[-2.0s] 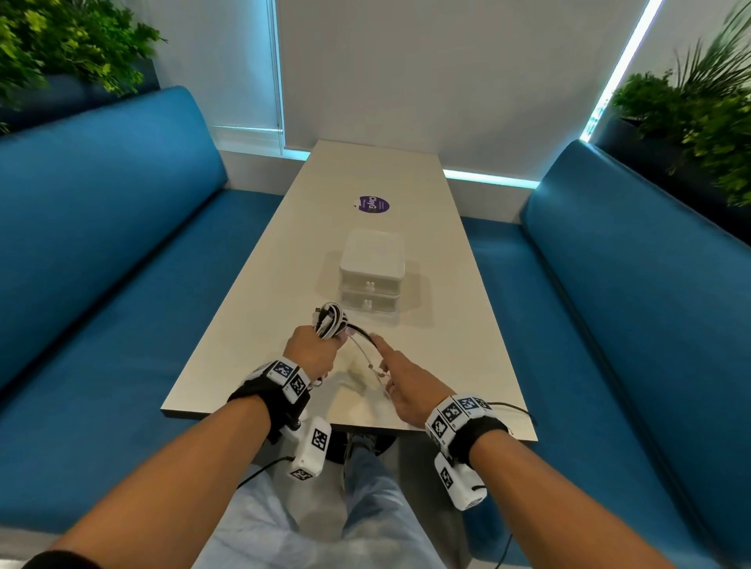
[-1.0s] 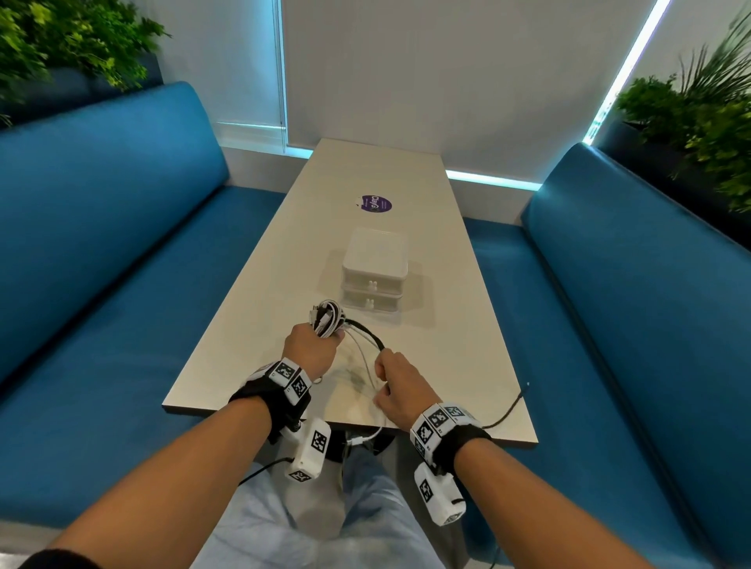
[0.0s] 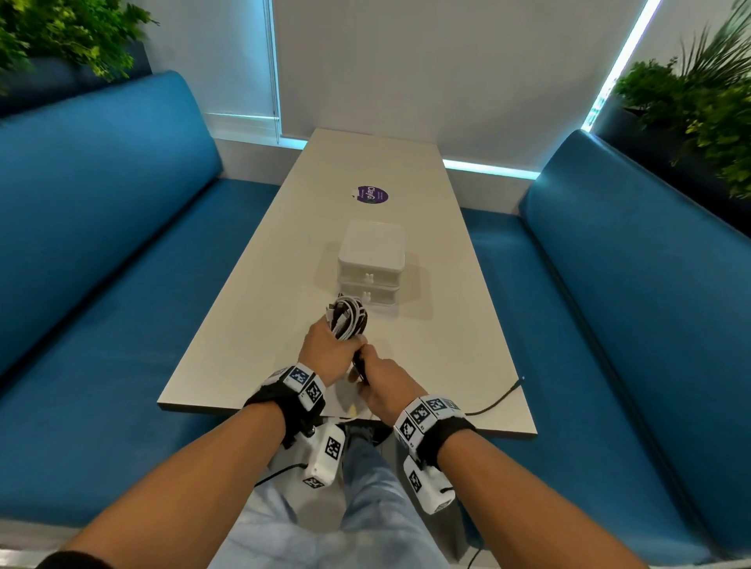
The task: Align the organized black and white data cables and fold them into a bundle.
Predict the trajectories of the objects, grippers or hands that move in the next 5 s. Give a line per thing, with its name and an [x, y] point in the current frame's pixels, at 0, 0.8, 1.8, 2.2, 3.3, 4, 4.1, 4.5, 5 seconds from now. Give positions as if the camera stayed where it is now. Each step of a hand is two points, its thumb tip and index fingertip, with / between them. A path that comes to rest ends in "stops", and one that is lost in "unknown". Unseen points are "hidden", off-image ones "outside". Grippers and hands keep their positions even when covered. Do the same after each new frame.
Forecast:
black and white cable bundle: [346, 320] [355, 344] [356, 360] [348, 349] [349, 342] [348, 321] [352, 328] [356, 368] [359, 360]
left hand: [361, 339]/[357, 332] [368, 367]/[354, 371] [353, 381]/[342, 371] [352, 371]/[345, 372] [351, 370]/[345, 366] [355, 349]/[349, 346] [357, 357]/[349, 354] [361, 399]/[345, 393] [373, 392]/[367, 395]
right hand: [363, 384]/[359, 350] [351, 392]/[360, 387] [383, 384]/[382, 392] [375, 384]/[375, 395] [366, 406]/[358, 406] [350, 376]/[353, 377] [353, 380]/[357, 378] [376, 391]/[391, 393] [372, 388]/[374, 380]

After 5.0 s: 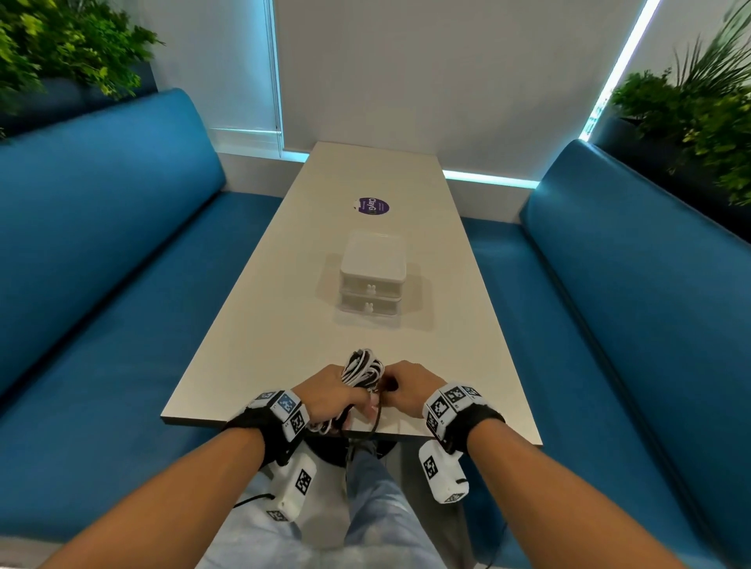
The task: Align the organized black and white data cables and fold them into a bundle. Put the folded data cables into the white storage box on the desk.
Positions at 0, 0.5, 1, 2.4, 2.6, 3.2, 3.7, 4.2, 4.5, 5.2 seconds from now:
black and white cable bundle: [361, 372] [375, 381] [364, 409] [364, 381] [365, 370] [369, 386] [368, 377] [362, 372] [360, 363] [363, 289]
clear plastic drawer: [370, 305] [370, 305] [370, 305] [370, 305] [370, 305] [370, 305] [370, 305] [370, 305] [370, 305] [365, 324]
left hand: [376, 404]/[370, 407] [386, 420]/[378, 411] [353, 408]/[359, 380] [354, 409]/[352, 399] [354, 400]/[351, 392] [357, 403]/[353, 392] [348, 373]/[355, 365] [346, 366]/[351, 369] [344, 362]/[351, 364] [337, 337]/[338, 338]
right hand: [375, 400]/[377, 392] [386, 393]/[394, 367] [371, 362]/[370, 354] [371, 397]/[364, 374] [370, 383]/[366, 363] [353, 423]/[369, 390] [373, 403]/[379, 390] [369, 369]/[371, 363] [369, 363]/[371, 360] [381, 303]/[366, 273]

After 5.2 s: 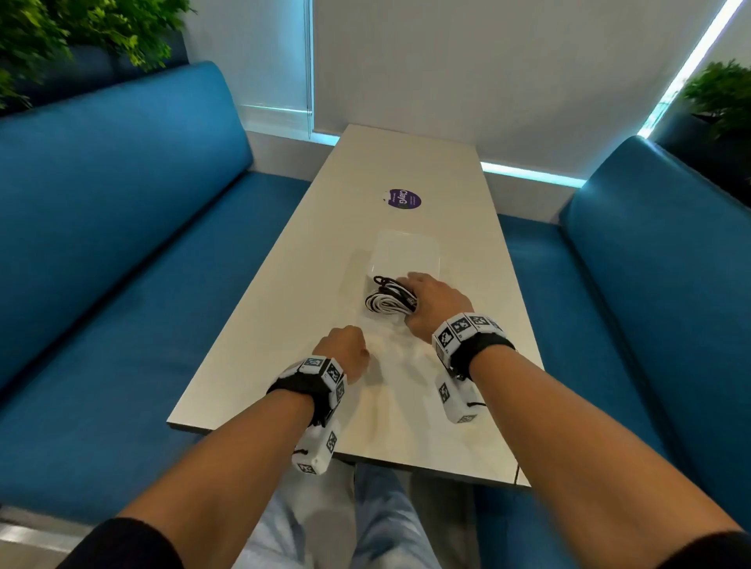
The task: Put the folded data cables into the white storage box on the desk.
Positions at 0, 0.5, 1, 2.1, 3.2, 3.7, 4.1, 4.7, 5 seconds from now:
black and white cable bundle: [391, 298] [391, 319] [382, 332] [378, 369] [382, 386] [382, 374] [386, 380] [392, 387] [396, 390]
white storage box: [404, 267] [404, 267] [404, 267] [404, 267] [401, 325] [395, 321] stops
clear plastic drawer: [391, 340] [386, 357] [386, 379] [383, 445] [389, 466] stops
left hand: [358, 348]/[359, 348] [398, 370]/[374, 380] [399, 385]/[374, 391] [357, 387]/[352, 381] [372, 374]/[389, 322] [374, 364]/[385, 318] [375, 368]/[383, 318] [387, 372]/[383, 315] [389, 371]/[382, 316]
right hand: [409, 316]/[395, 280] [407, 339]/[404, 320] [401, 355]/[400, 337] [402, 394]/[393, 375] [378, 406]/[396, 410] [367, 387]/[394, 374] [400, 390]/[403, 390] [403, 380]/[424, 359] [413, 372]/[419, 374]

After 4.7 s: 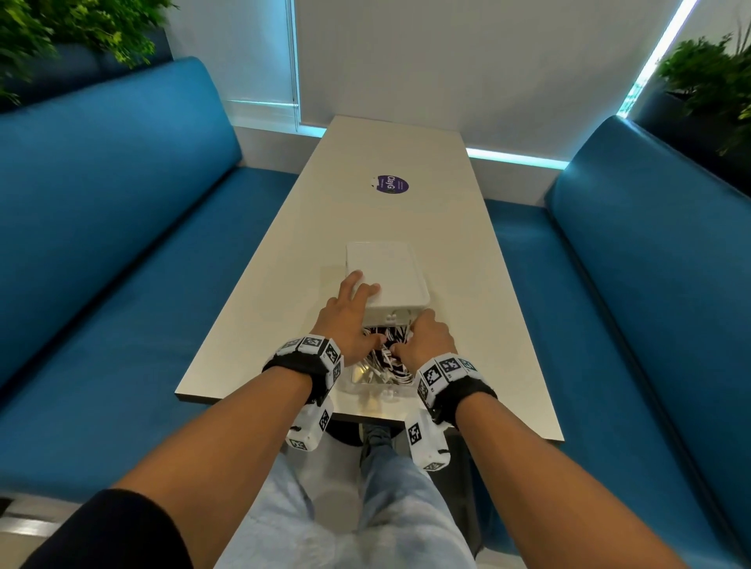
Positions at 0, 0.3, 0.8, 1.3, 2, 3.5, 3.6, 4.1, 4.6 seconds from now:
black and white cable bundle: [386, 353] [390, 355] [392, 355] [395, 357] [388, 352] [386, 343] [386, 341] stops
clear plastic drawer: [383, 370] [383, 370] [383, 370] [383, 370] [383, 370] [391, 339] [390, 338] [392, 339] [395, 335]
left hand: [381, 339]/[374, 287] [382, 338]/[374, 288] [382, 337]/[374, 287] [380, 335]/[374, 288] [361, 315]/[376, 287] [366, 330]/[373, 287] [364, 323]/[375, 287] [385, 349]/[376, 283] [379, 344]/[376, 283]
right hand: [395, 346]/[415, 326] [404, 337]/[410, 339] [403, 339]/[423, 354] [404, 332]/[418, 345] [403, 331]/[421, 342] [385, 329]/[422, 329] [384, 327]/[422, 326] [390, 363]/[405, 327] [406, 331]/[415, 324]

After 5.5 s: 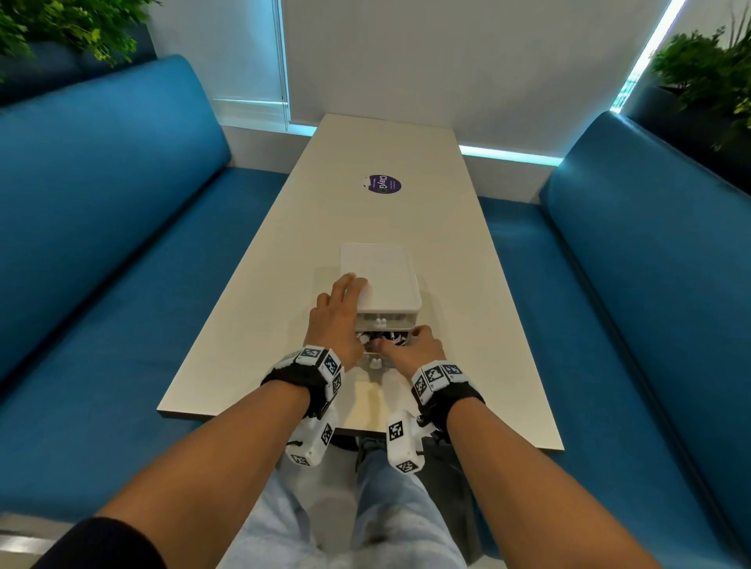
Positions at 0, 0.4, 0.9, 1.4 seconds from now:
left hand: [351, 342]/[364, 286] [372, 350]/[364, 282] [352, 336]/[365, 290] [351, 342]/[342, 311]
right hand: [376, 343]/[410, 334] [377, 337]/[407, 309] [393, 344]/[410, 326] [392, 347]/[408, 331]

